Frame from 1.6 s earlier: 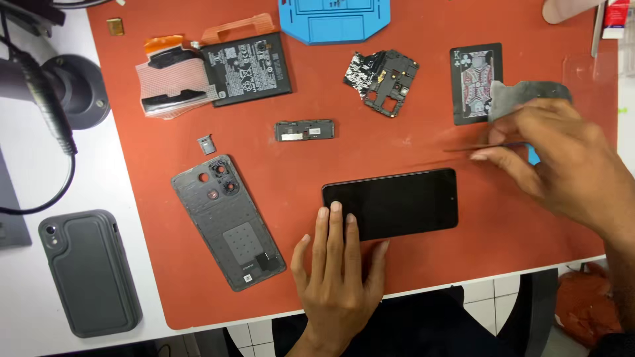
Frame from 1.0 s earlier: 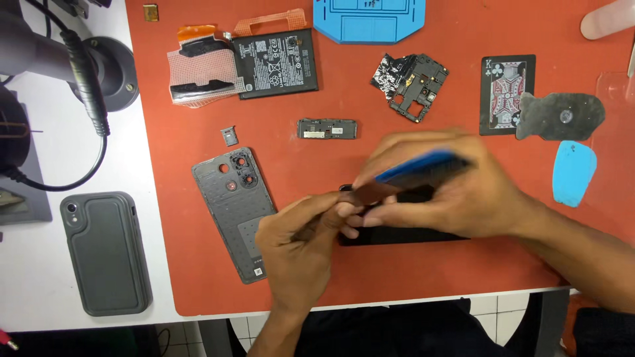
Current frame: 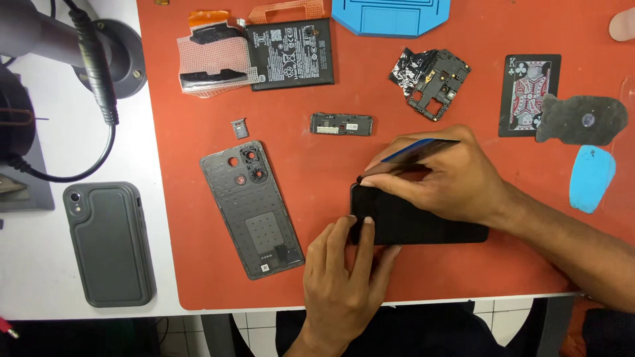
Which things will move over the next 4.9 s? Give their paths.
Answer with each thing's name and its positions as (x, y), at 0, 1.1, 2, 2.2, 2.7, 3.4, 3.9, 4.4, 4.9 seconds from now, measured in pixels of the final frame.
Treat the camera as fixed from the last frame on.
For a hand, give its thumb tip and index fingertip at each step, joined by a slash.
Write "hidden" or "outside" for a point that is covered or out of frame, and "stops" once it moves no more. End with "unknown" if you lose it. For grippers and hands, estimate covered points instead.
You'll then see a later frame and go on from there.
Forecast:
black smartphone with screen: (419, 214) (418, 214) (415, 214) (418, 216) (417, 216) (418, 218) (419, 220) (430, 222) (433, 221)
pry blade with blue and black handle: (409, 157) (412, 189) (435, 203) (436, 195) (440, 210) (476, 200) (468, 210) (463, 214) (505, 215)
left hand: (396, 240)/(369, 224) (418, 240)/(401, 221) (414, 242)/(396, 224) (414, 243)/(396, 225) (413, 242)/(393, 225) (414, 244)/(396, 226) (415, 248)/(394, 226) (420, 248)/(397, 226) (422, 248)/(399, 228)
right hand: (363, 181)/(370, 177) (365, 184)/(365, 183) (393, 191)/(399, 195) (379, 191)/(405, 188) (385, 204)/(408, 191) (424, 201)/(459, 195) (414, 213)/(452, 191) (417, 201)/(441, 199) (456, 204)/(488, 209)

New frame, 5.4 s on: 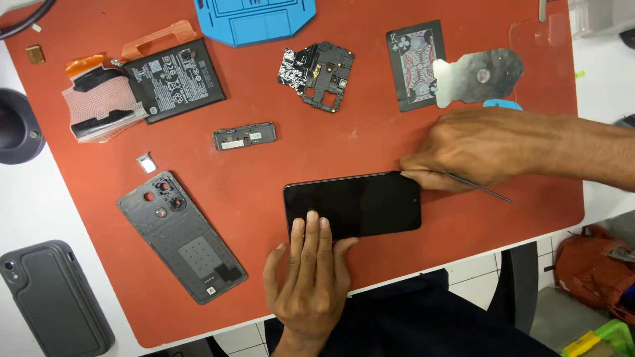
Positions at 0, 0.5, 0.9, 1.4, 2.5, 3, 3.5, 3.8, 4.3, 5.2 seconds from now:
black smartphone with screen: (353, 206) (354, 205) (355, 205) (369, 204) (336, 215) (318, 193) (316, 194) (315, 197) (306, 198) (302, 206)
pry blade with blue and black handle: (458, 179) (480, 176) (513, 168) (476, 179) stops
thin shaped metal pry sheet: (478, 77) (478, 77) (478, 77) (478, 77) (456, 133) (377, 121) (361, 155) (323, 162) (280, 174) (229, 214)
left hand: (351, 235)/(326, 219) (353, 232)/(327, 219) (355, 231)/(328, 222) (365, 236)/(337, 171) (315, 222)/(311, 220) (285, 184)/(288, 177) (293, 192)/(288, 181) (290, 190)/(285, 180) (282, 191)/(279, 178) (282, 193)/(279, 195)
right hand: (420, 171)/(442, 171) (438, 168)/(464, 171) (453, 157)/(491, 157) (540, 115)/(540, 136) (401, 166)/(413, 149) (350, 148)/(353, 144) (333, 159)/(336, 154) (295, 162)/(285, 155) (254, 173)/(254, 176) (255, 180)/(268, 190)

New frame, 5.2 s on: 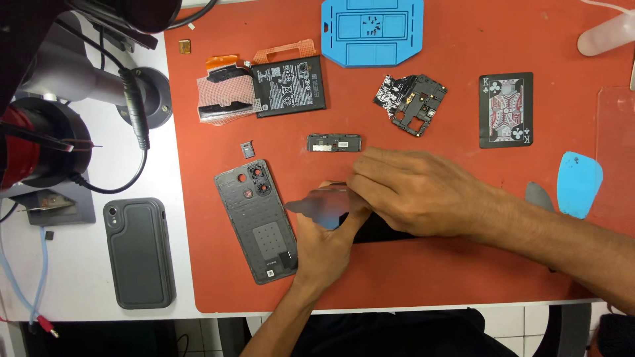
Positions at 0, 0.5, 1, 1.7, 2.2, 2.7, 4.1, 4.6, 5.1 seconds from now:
thin shaped metal pry sheet: (327, 206) (378, 215) (420, 224) (412, 187) (422, 198) (426, 209) (391, 219) (362, 208) (416, 206)
left hand: (371, 199)/(366, 200) (355, 212)/(350, 217) (368, 204)/(355, 218) (368, 206)/(357, 217) (365, 204)/(356, 213) (364, 204)/(356, 212) (366, 204)/(353, 215) (357, 207)/(358, 210) (360, 205)/(349, 219)
right hand: (362, 182)/(366, 193) (416, 175)/(411, 201) (446, 190)/(444, 202) (437, 200)/(436, 186) (446, 180)/(446, 191) (450, 179)/(435, 185) (399, 185)/(401, 191) (386, 182)/(381, 192) (429, 183)/(443, 198)

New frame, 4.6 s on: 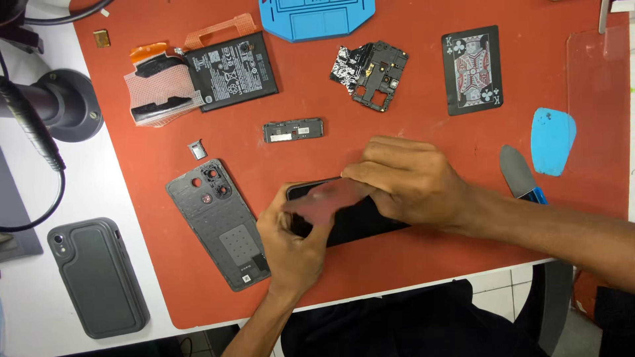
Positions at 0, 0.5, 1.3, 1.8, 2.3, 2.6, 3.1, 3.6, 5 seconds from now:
thin shaped metal pry sheet: (329, 198) (388, 187) (324, 180) (315, 185) (355, 219) (418, 205) (337, 187) (296, 175) (411, 188)
left hand: (326, 197)/(328, 200) (329, 194)/(319, 210) (327, 197)/(324, 194) (328, 196)/(324, 196) (330, 195)/(321, 215) (326, 196)/(309, 223) (326, 197)/(325, 205) (326, 197)/(317, 212) (326, 202)/(320, 219)
right hand: (351, 167)/(348, 178) (398, 161)/(415, 176) (327, 179)/(329, 176) (320, 179)/(322, 180) (348, 189)/(362, 183) (403, 190)/(412, 184) (336, 191)/(336, 184) (305, 189)/(310, 179) (390, 185)/(408, 178)

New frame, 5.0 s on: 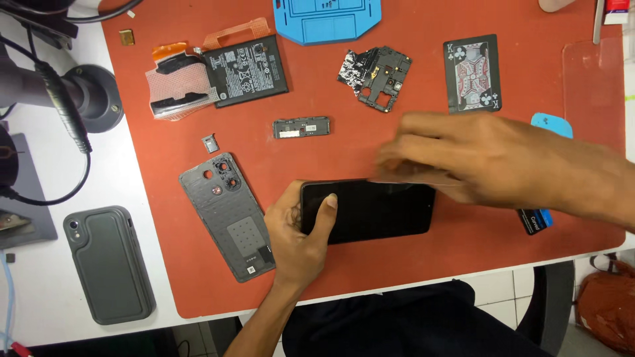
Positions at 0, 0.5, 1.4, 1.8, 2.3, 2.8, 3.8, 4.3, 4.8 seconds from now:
black smartphone with screen: (368, 210) (355, 205) (361, 204) (364, 206) (375, 207) (384, 209) (399, 204) (398, 195) (392, 194)
thin shaped metal pry sheet: (415, 179) (306, 169) (361, 205) (464, 195) (565, 159) (545, 151) (501, 163) (496, 165) (477, 166)
left hand: (333, 194)/(327, 211) (324, 188)/(320, 202) (323, 190)/(321, 207) (323, 193)/(325, 207) (346, 206)/(333, 199) (357, 211)/(337, 189) (439, 221)/(422, 172) (442, 218)/(414, 163) (442, 218)/(411, 160)
right hand: (394, 177)/(412, 170) (316, 176)/(319, 170) (390, 165)/(368, 180) (487, 178)/(474, 186) (503, 171)/(502, 155) (507, 179)/(549, 150) (487, 188)/(498, 177) (465, 182)/(465, 178) (459, 181)/(462, 194)

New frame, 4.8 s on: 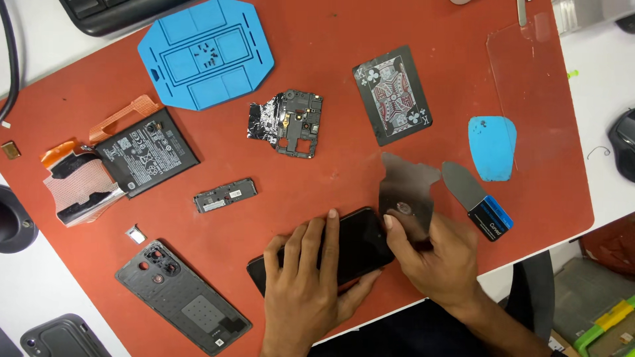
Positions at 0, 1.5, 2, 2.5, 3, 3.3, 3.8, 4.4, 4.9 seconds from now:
thin shaped metal pry sheet: (408, 196) (373, 208) (372, 212) (371, 209) (410, 200) (418, 206) (400, 217) (403, 224) (413, 248)
right hand: (393, 218)/(399, 228) (384, 219)/(390, 227) (383, 214)/(396, 235) (386, 214)/(396, 238) (390, 229)/(425, 252) (394, 232)/(405, 233) (390, 224)/(401, 233) (387, 229)/(392, 230) (395, 250)/(390, 243)

